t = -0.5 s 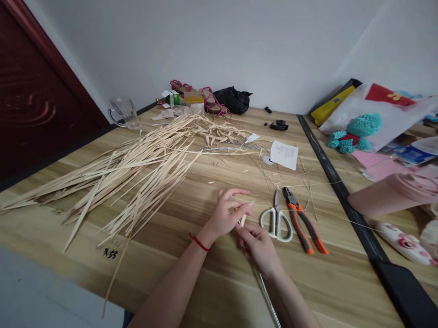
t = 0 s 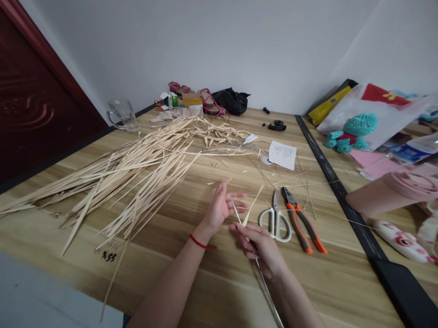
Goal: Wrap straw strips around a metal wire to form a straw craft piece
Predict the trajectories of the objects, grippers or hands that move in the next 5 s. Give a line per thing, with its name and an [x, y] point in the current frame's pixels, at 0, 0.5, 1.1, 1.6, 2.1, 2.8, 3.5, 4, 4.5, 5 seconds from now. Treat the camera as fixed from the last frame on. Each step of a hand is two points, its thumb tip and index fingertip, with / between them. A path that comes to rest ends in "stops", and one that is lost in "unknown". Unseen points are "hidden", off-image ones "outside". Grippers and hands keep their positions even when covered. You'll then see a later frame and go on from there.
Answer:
thin metal wire: [258, 264] [259, 265] [265, 260] [268, 257] [264, 258] [264, 261] [263, 261] stops
pale straw strip: [247, 217] [247, 222] [242, 211] [240, 198] [243, 194] [254, 214] [254, 213] stops
right hand: [238, 225]/[231, 230] [243, 226]/[234, 230] [256, 218]/[245, 216] [261, 215]/[251, 212] [256, 218]/[246, 214] [251, 220]/[243, 221] [248, 219]/[247, 233] [245, 219]/[245, 234] [244, 220]/[240, 231] [244, 219]/[241, 217]

